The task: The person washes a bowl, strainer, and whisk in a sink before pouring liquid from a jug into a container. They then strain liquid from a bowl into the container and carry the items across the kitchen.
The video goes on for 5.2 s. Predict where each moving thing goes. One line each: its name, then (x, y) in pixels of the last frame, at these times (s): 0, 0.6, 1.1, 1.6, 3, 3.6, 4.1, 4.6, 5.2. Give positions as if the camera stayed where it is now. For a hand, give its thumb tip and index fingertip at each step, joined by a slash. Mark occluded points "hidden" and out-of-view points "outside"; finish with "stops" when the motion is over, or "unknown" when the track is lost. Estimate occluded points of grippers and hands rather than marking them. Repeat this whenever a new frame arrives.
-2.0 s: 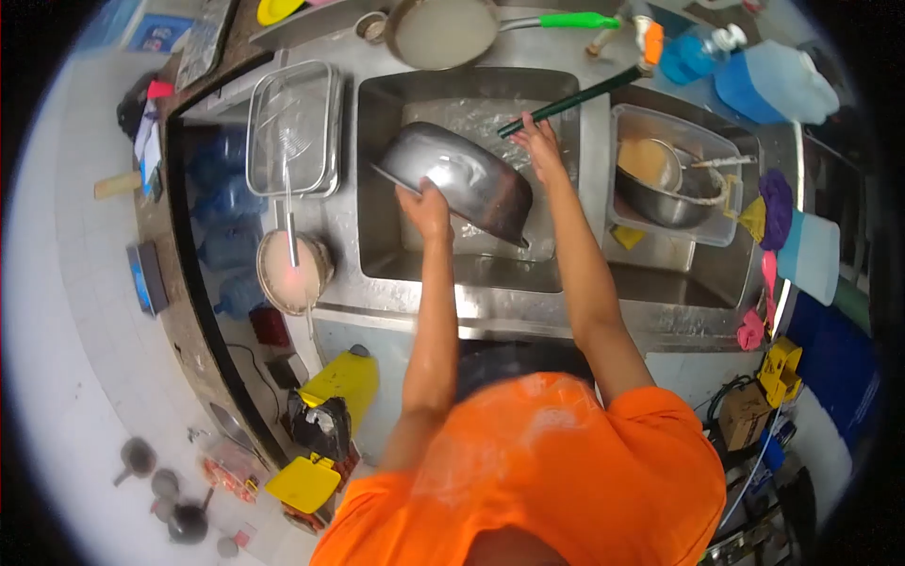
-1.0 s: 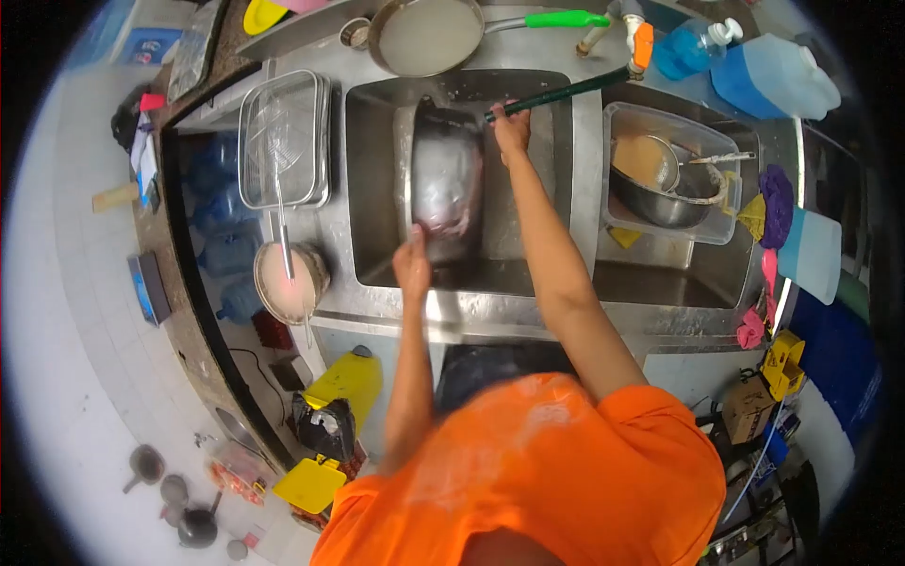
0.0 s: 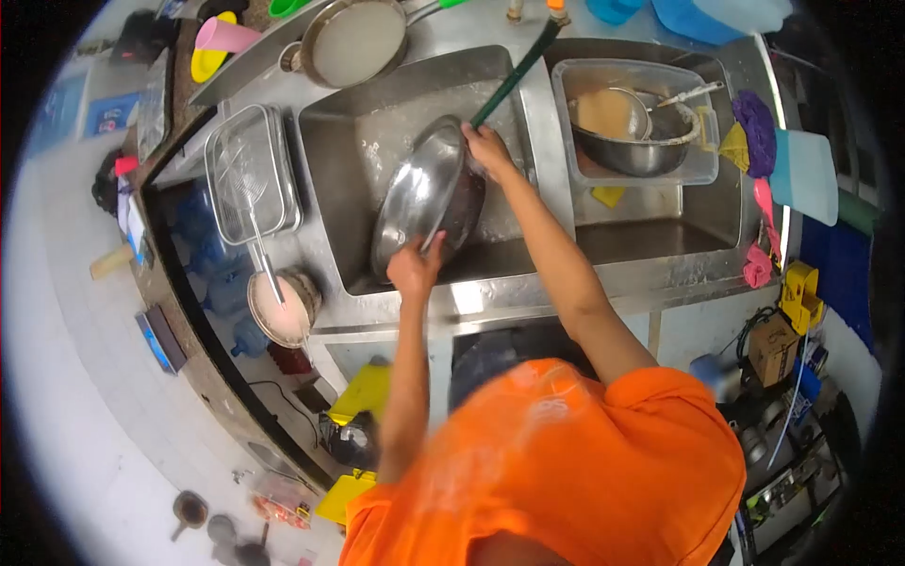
large steel bowl: (427, 201) (428, 173) (424, 191) (386, 193) (325, 248) (295, 367) (396, 302) (716, 381) (757, 394)
orange tap handle: (556, 6) (556, 6) (556, 6) (556, 6) outside (591, 40) hidden hidden hidden
left hand: (439, 236)/(422, 244) (506, 194)/(495, 188) (390, 242)/(356, 248) (384, 266)/(369, 253) (347, 333)/(332, 321) (328, 422)/(330, 428) (328, 373)/(297, 369) (659, 439)/(668, 428) (767, 373)/(768, 371)
right hand: (465, 125)/(468, 135) (471, 168)/(487, 159) (497, 205)/(510, 180) (458, 148)/(463, 131) (567, 13)/outside (613, 214)/(618, 190) (586, 452)/(586, 451) (619, 435)/(618, 432) (736, 429)/(728, 416)

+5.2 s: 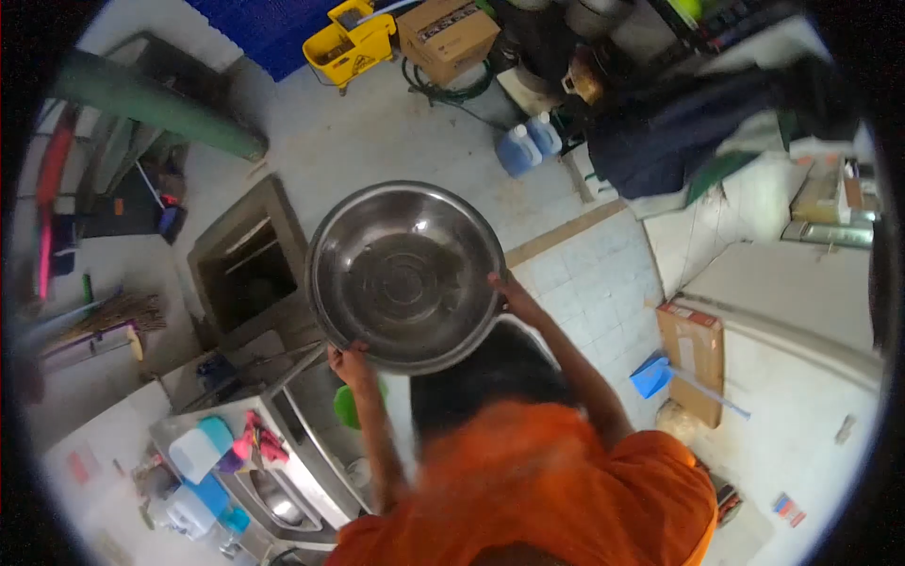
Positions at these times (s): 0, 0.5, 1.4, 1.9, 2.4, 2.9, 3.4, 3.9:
large steel bowl: (406, 277) (429, 123) (465, 101) (509, 80) (523, 70) hidden hidden hidden
smaller dark metal bowl: hidden hidden (514, 74) (517, 70) (535, 71) hidden hidden hidden
left hand: (344, 340)/(343, 337) (406, 171)/(394, 171) (449, 115)/(446, 118) (504, 98)/(494, 100) (529, 84)/(509, 82) (480, 113)/(477, 108) (373, 271)/(362, 269) (425, 359)/(420, 360)
right hand: (494, 277)/(493, 268) (501, 115)/(504, 117) (522, 89)/(518, 88) (525, 88)/(521, 91) (532, 95)/(533, 96) (525, 109)/(522, 115) (470, 72)/(469, 73) (295, 198)/(297, 199)

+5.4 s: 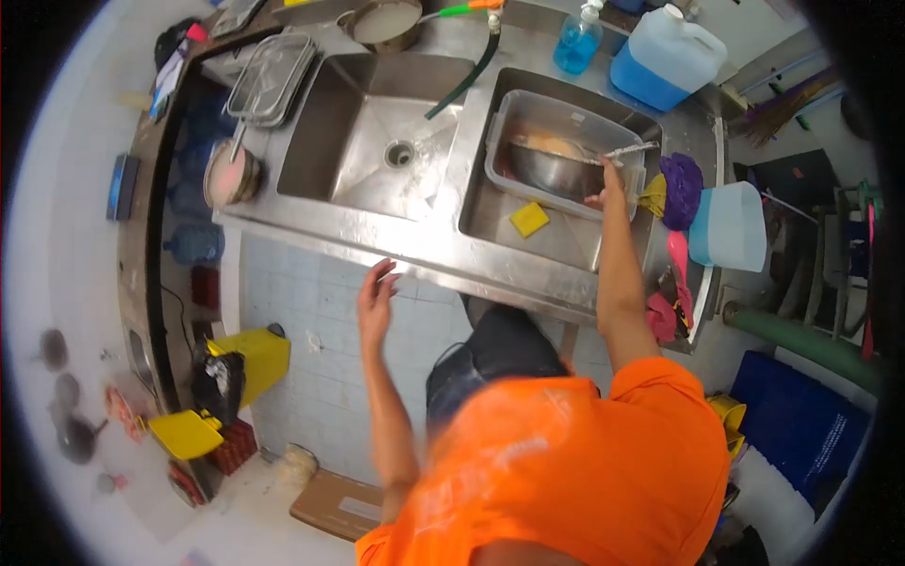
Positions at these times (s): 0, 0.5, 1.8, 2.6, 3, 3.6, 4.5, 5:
orange tap handle: (485, 4) (485, 4) (485, 4) (485, 4) (507, 12) (499, 9) stops
batter-coated steel bowl: (557, 164) (557, 164) (530, 187) (375, 144) (404, 152) stops
small round strainer: (563, 149) (563, 149) (502, 57) (319, 84) (319, 84) (319, 84) (401, 146) (376, 147)
left hand: (391, 282)/(391, 265) (525, 158)/(517, 170) (444, 211)/(450, 208) (337, 163)/(339, 158) (354, 169)/(347, 159) (354, 155)/(347, 145) (366, 184)/(350, 182) (369, 186)/(362, 188)
right hand: (599, 154)/(607, 169) (593, 170)/(603, 183) (653, 155)/(653, 147) (449, 23)/(493, 25) (497, 11)/(503, 23) (416, 91)/(430, 83) (405, 180)/(410, 183) (391, 176)/(395, 182)

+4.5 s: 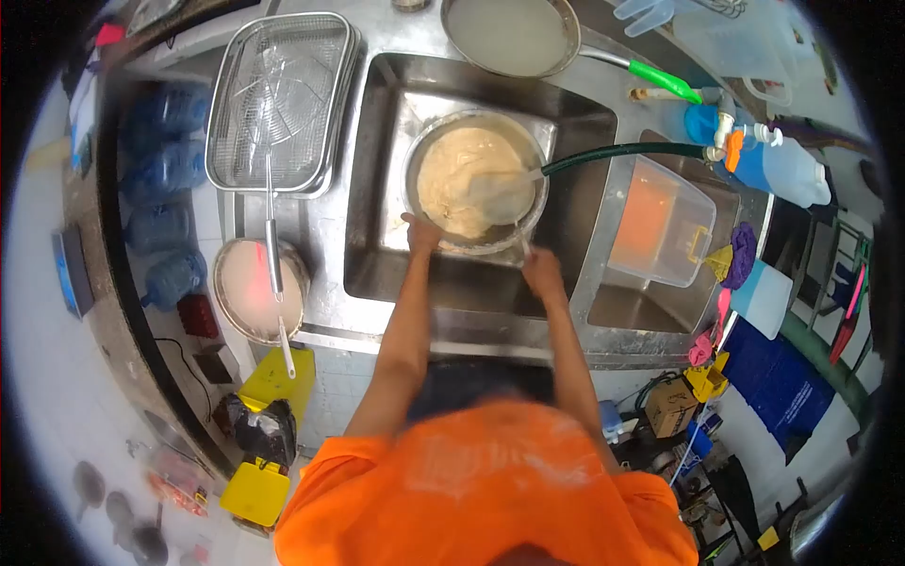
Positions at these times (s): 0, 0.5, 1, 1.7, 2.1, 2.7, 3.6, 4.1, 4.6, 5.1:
green tap hose: (622, 149) (622, 149) (622, 149) (622, 149) (622, 149) (637, 160) (675, 207) (655, 179) stops
orange tap handle: (734, 149) (734, 149) (734, 149) (734, 149) (734, 149) (725, 151) (721, 131) (727, 149) stops
batter-coated steel bowl: (477, 183) (463, 172) stops
small round strainer: (496, 197) (444, 181) (481, 168) (438, 184) stops
clear plastic tub with yellow handles: (659, 226) (659, 226) (659, 226) (659, 226) (659, 226) (659, 226) (659, 226) (656, 225) (640, 219) (630, 224)
left hand: (432, 226)/(403, 219) (432, 224)/(415, 221) (426, 226)/(400, 219) (468, 191)/(462, 177) (484, 195)/(483, 185) (603, 184)/(586, 184) (664, 240)/(649, 232) (669, 195)/(655, 184) (649, 220)/(640, 197) (640, 232)/(636, 198)
right hand: (512, 250)/(512, 247) (488, 239)/(489, 242) (510, 238)/(508, 236) (611, 169)/(612, 163) (721, 187)/(741, 179) (725, 163)/(732, 147) (716, 131)/(718, 121) (707, 220)/(708, 210) (637, 218)/(638, 210) (691, 254)/(701, 245)

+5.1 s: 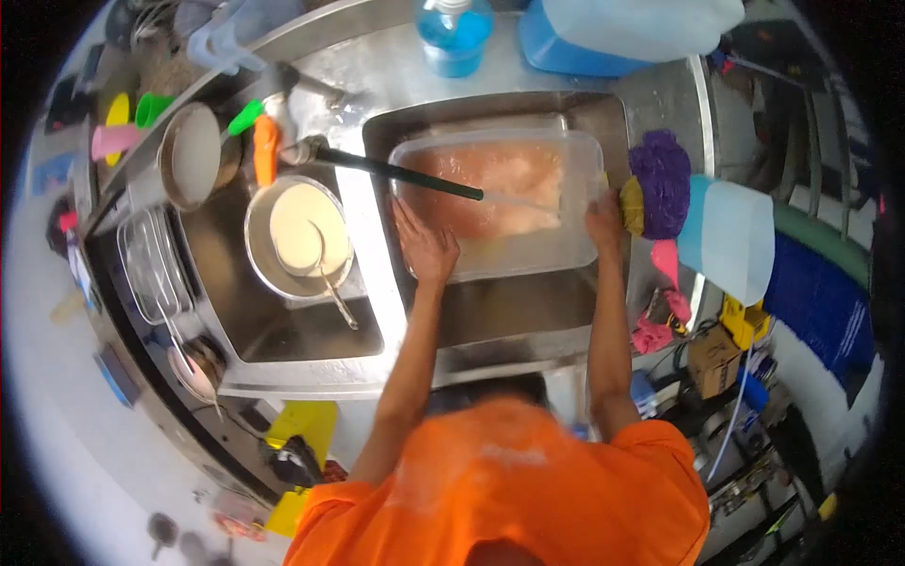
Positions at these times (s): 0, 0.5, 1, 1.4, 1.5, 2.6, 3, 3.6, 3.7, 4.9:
green tap hose: (400, 173) (400, 173) (400, 173) (400, 173) (400, 173) (411, 155) (412, 185) (382, 185) stops
clear plastic tub with yellow handles: (498, 202) (517, 230) (536, 236) (573, 241) (572, 244) (524, 226) (518, 221) (516, 215) (519, 213) (522, 207)
left hand: (444, 229)/(399, 201) (448, 239)/(420, 217) (482, 251)/(471, 239) (515, 251)/(501, 234) (524, 256)/(512, 242) (502, 168)/(495, 159) (521, 205)/(522, 209) (446, 232)/(436, 232) (452, 233)/(441, 234) (484, 274)/(459, 256)
right hand: (592, 208)/(607, 189) (578, 264)/(589, 249) (489, 309)/(501, 307) (436, 329)/(450, 325) (412, 336)/(424, 334) (574, 264)/(581, 277) (567, 255)/(572, 264) (516, 281)/(528, 289) stops

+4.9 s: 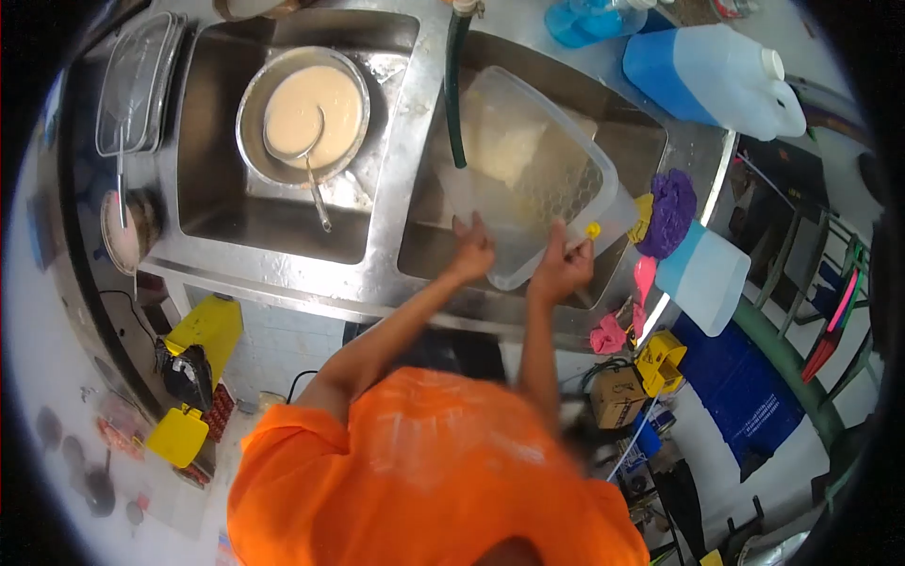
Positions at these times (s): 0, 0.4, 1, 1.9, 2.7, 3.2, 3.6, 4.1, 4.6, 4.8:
green tap hose: (451, 92) (451, 92) (451, 92) (486, 82) (458, 106) (487, 74) (488, 49) (486, 78) (518, 118) (484, 127)
clear plastic tub with yellow handles: (537, 180) (537, 188) (539, 205) (546, 195) (552, 205) (596, 292) (552, 289) (518, 262) (545, 202) (547, 201)
left hand: (480, 224)/(460, 198) (457, 156)/(447, 138) (449, 129)/(460, 120) (510, 122)/(505, 118) (477, 177)/(468, 161) (527, 153)/(515, 136) (559, 193)/(551, 185) (521, 136)/(505, 125) (568, 183)/(559, 169) (521, 200)/(516, 185)
right hand: (556, 228)/(558, 241) (587, 211)/(590, 217) (543, 251)/(552, 260) (580, 233)/(584, 258) (585, 258)/(584, 284) (485, 345)/(488, 369) (436, 351)/(432, 367) (568, 318)/(566, 347) (587, 247)/(587, 270) (592, 244)/(591, 266)

